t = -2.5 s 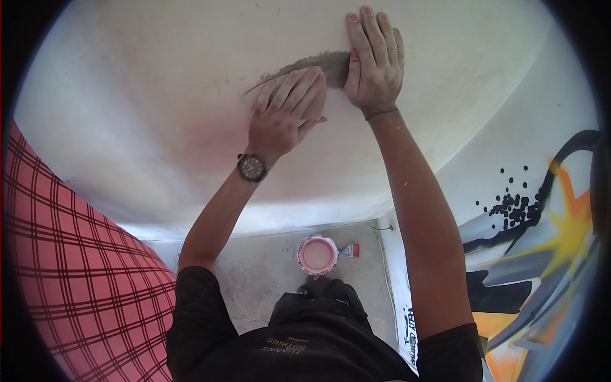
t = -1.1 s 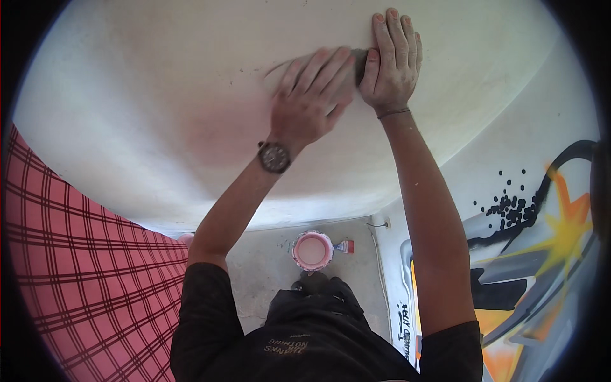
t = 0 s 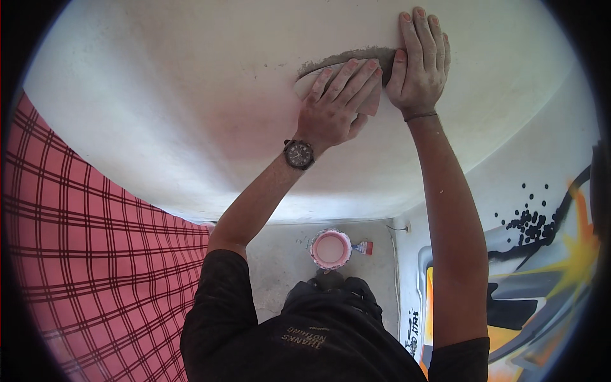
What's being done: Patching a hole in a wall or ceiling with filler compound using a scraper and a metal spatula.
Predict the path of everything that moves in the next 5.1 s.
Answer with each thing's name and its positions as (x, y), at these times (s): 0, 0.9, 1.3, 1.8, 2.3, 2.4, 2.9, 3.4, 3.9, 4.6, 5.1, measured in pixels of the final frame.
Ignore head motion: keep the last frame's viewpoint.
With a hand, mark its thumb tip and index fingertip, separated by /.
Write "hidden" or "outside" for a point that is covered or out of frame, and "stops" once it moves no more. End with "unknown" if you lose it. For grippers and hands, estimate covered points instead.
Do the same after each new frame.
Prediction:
thin white rectangular sheet: hidden (339, 84) (334, 93) (349, 86) (348, 86) (344, 85) (339, 86) (344, 217) (325, 291) (328, 289) (330, 285)
right hand: (404, 48)/(403, 14) (397, 44)/(396, 10) (408, 49)/(406, 17) (416, 54)/(415, 24) (419, 57)/(419, 28) (419, 58)/(418, 28) (391, 86)/(408, 51) (362, 230)/(368, 200) (335, 286)/(334, 282) (338, 290)/(338, 289) (329, 275)/(331, 274)

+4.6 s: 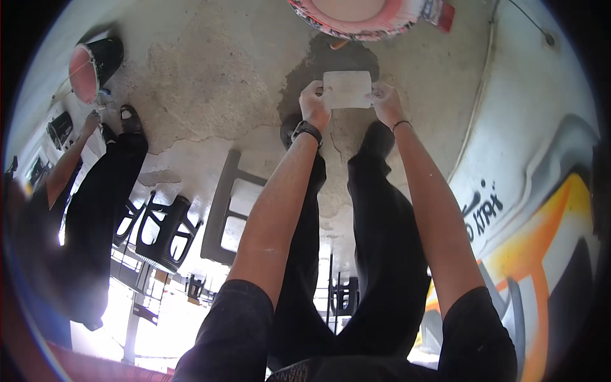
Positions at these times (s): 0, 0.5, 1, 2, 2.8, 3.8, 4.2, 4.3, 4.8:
thin white rectangular sheet: (347, 90) (352, 80) (354, 79) (361, 78) stops
metal spatula with wooden handle: (340, 44) (340, 44) (365, 57) hidden hidden hidden hidden hidden hidden
left hand: (336, 89)/(335, 89) (345, 58)/(336, 48) (362, 78)/(356, 71) unknown
right hand: (371, 97)/(372, 92) (350, 58)/(355, 56) (361, 69)/(358, 69) unknown

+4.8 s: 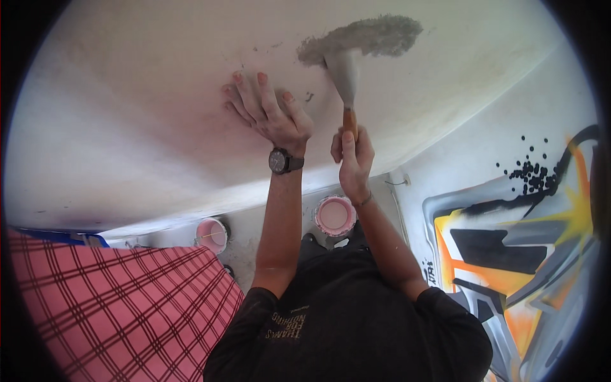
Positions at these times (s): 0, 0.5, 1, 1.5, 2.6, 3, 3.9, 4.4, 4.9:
metal spatula with wooden handle: (348, 103) (349, 96) (351, 98) (352, 90) (353, 93) (354, 94) (359, 86) (385, 83) (383, 72)
left hand: (286, 92)/(262, 69) (282, 94)/(253, 68) (287, 96)/(254, 73) (289, 91)/(262, 66) (298, 91)/(285, 60) (301, 93)/(284, 61) (295, 87)/(274, 55) (292, 85)/(270, 54) (291, 86)/(265, 56)
right hand: (350, 128)/(342, 129) (345, 120)/(339, 119) (348, 137)/(341, 144) (354, 133)/(342, 132) (347, 132)/(342, 141) (350, 129)/(344, 141) (358, 128)/(354, 141) (378, 123)/(369, 138) (380, 113)/(371, 127)

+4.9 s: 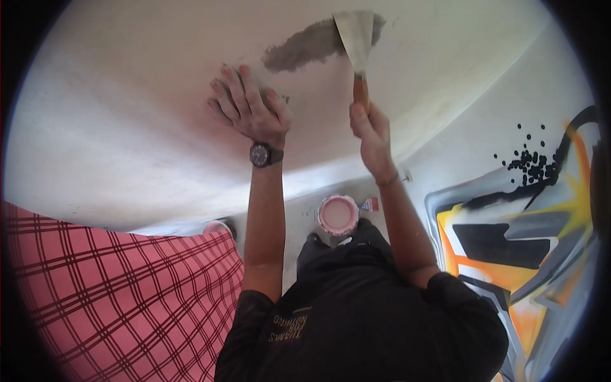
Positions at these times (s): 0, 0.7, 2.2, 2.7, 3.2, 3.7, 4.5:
metal spatula with wooden handle: (359, 70) (347, 100) (362, 100) (356, 98) (359, 74) (338, 93) (340, 102)
left hand: (270, 90)/(244, 66) (275, 92)/(250, 71) (278, 95)/(255, 74) (274, 90)/(247, 69) (265, 90)/(237, 68) (267, 87)/(245, 65) unknown
right hand: (357, 109)/(352, 123) (347, 123)/(344, 134) (356, 122)/(354, 137) (352, 122)/(351, 139) (358, 109)/(352, 112) (335, 121)/(335, 123) (342, 125)/(337, 131)

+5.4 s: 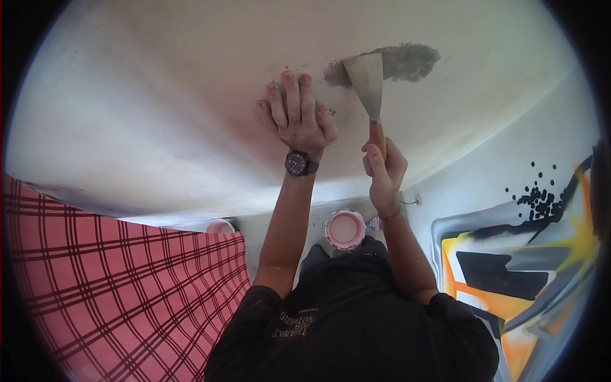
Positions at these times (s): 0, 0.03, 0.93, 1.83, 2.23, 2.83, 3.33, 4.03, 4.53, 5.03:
metal spatula with wooden handle: (374, 115) (371, 125) (353, 122) (340, 138) (351, 120) (346, 134) (350, 132) (356, 107) (396, 102) (392, 106)
left hand: (321, 109)/(305, 78) (322, 107)/(306, 78) (307, 105)/(294, 76) unknown
right hand: (371, 150)/(365, 156) (371, 152)/(366, 159) (349, 150)/(346, 163) (338, 158)/(336, 170) (346, 155)/(341, 164) (345, 155)/(343, 167) (346, 155)/(341, 165) (348, 140)/(342, 153) (385, 132)/(376, 150) (382, 137)/(374, 157)

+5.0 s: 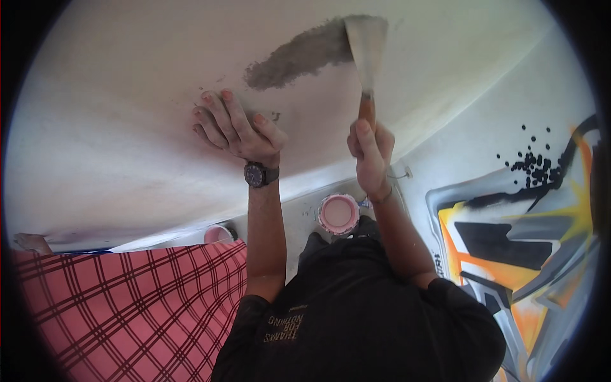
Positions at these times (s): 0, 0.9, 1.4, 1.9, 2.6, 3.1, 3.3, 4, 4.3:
metal spatula with wooden handle: (368, 87) (336, 119) (306, 126) (296, 133) (300, 125) (274, 111) (289, 127) (282, 137) (301, 139)
right hand: (361, 122)/(357, 143) (330, 141)/(329, 153) (305, 147)/(307, 150) (295, 153)/(302, 162) (298, 149)/(301, 158) (358, 81)/(372, 49) (353, 67)/(373, 26) (339, 75)/(363, 31) (345, 69)/(369, 27)

